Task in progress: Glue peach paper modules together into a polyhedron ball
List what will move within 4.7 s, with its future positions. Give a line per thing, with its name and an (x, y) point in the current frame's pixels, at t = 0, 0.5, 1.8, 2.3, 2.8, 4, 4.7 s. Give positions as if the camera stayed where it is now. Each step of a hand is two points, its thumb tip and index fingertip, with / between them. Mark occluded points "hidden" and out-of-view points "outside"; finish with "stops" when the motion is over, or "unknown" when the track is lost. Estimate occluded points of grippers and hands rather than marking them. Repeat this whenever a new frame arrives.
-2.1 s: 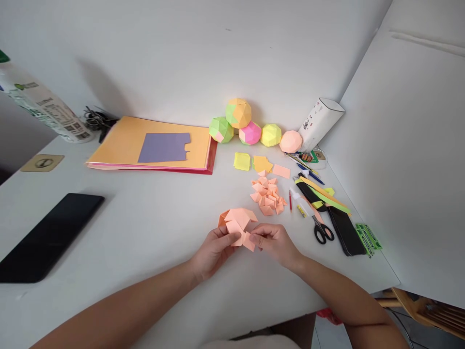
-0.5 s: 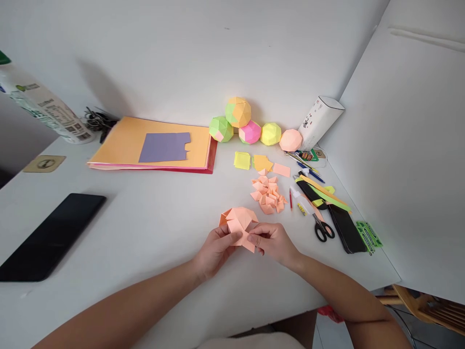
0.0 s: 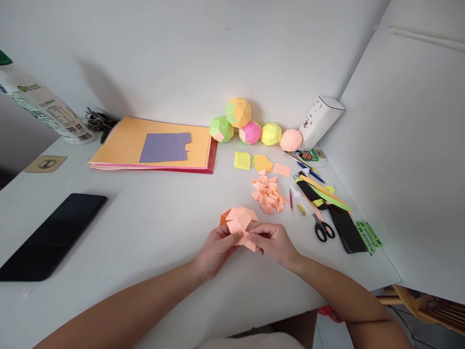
small white glue bottle: (301, 203) (301, 203) (301, 203) (301, 203) (301, 203) (301, 203) (292, 216)
left hand: (245, 231)/(252, 230) (245, 231)/(251, 232) (250, 239)/(257, 232) (248, 238)/(256, 232) (249, 238)/(255, 241) (248, 241)/(247, 247) (246, 235)/(248, 241)
right hand: (249, 234)/(248, 242) (248, 235)/(248, 243) (248, 236)/(251, 244) (249, 238)/(252, 249) (250, 236)/(250, 250) (274, 216)/(272, 219) (292, 224)/(289, 208)

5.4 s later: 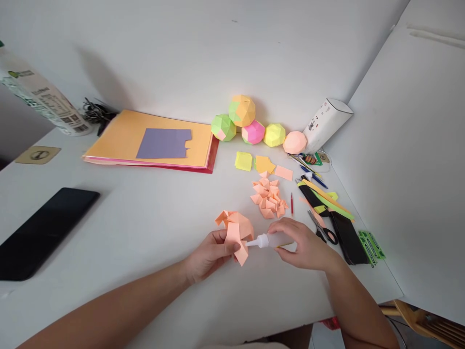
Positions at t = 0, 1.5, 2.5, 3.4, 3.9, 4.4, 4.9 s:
small white glue bottle: (275, 239) (270, 239) (271, 239) (274, 239) (273, 250) (301, 199) (304, 209)
left hand: (242, 243)/(240, 253) (241, 242)/(240, 251) (242, 244)/(241, 251) (243, 244)/(248, 244) (242, 244)/(245, 245) (241, 243)/(244, 246) (241, 241)/(242, 248)
right hand: (282, 247)/(269, 236) (276, 247)/(265, 236) (277, 246)/(266, 236) (278, 247)/(267, 234) (280, 255)/(267, 245) (295, 209)/(300, 198) (307, 219)/(304, 207)

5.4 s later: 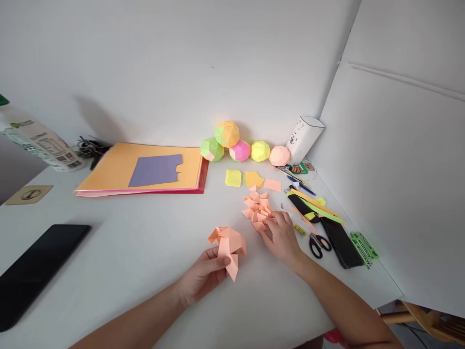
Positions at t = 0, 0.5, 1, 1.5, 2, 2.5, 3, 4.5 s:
small white glue bottle: (296, 224) (296, 224) (296, 224) (296, 224) (292, 219) (284, 235) (280, 237) (255, 259)
folded peach paper module: (260, 225) (249, 255) (245, 260) (246, 252) (246, 252) (243, 252) (243, 252) (242, 262)
left hand: (232, 256)/(232, 264) (233, 258)/(237, 260) (232, 259)/(234, 264) (228, 254)/(238, 247) (228, 253)/(237, 246) (227, 255)/(236, 248) (226, 255)/(235, 247) (226, 259)/(237, 252)
right hand: (261, 228)/(264, 229) (254, 258)/(253, 262) (249, 260)/(251, 264) (246, 259)/(249, 267) (289, 224)/(288, 212) (296, 225)/(286, 224) (276, 243)/(267, 236) (262, 265)/(245, 248)

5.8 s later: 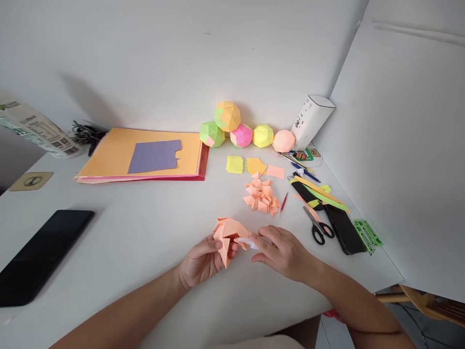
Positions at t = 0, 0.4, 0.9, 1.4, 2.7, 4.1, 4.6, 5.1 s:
small white glue bottle: (254, 243) (255, 244) (258, 247) (259, 249) (264, 252) (263, 250) (265, 250) (271, 236)
left hand: (225, 243)/(236, 235) (223, 243)/(230, 235) (221, 241)/(230, 234) (222, 243)/(230, 234) (225, 252)/(235, 246) stops
right hand: (256, 253)/(249, 238) (261, 248)/(247, 240) (261, 248)/(251, 243) (263, 248)/(254, 245) (266, 257)/(252, 247) (266, 252)/(253, 244) (268, 250)/(255, 244) (274, 240)/(261, 232)

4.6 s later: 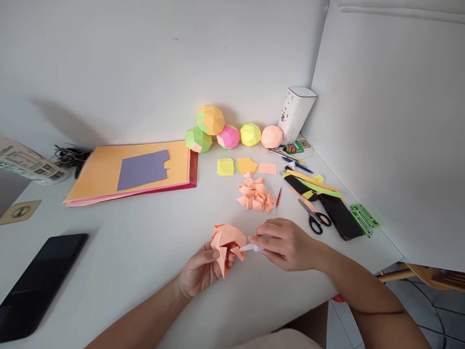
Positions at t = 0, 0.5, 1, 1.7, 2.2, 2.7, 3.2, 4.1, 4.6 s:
small white glue bottle: (258, 247) (262, 233) (286, 203) (287, 207) stops
folded peach paper module: (238, 253) (239, 254) (239, 254) (241, 244) (246, 246) (248, 243) (250, 242) (254, 245) (256, 253)
left hand: (222, 253)/(232, 245) (221, 253)/(232, 246) (221, 253)/(231, 245) (226, 248)/(237, 244) (228, 247)/(233, 250) (232, 252)/(239, 251) (231, 254)/(236, 257) (221, 238)/(232, 252) (228, 240)/(234, 251)
right hand: (265, 247)/(250, 243) (269, 236)/(255, 230) (291, 207)/(286, 202) (247, 251)/(244, 250) (249, 241)/(253, 248) (253, 233)/(250, 242) (252, 232)/(254, 242) (253, 234)/(259, 245) (258, 248)/(262, 255)

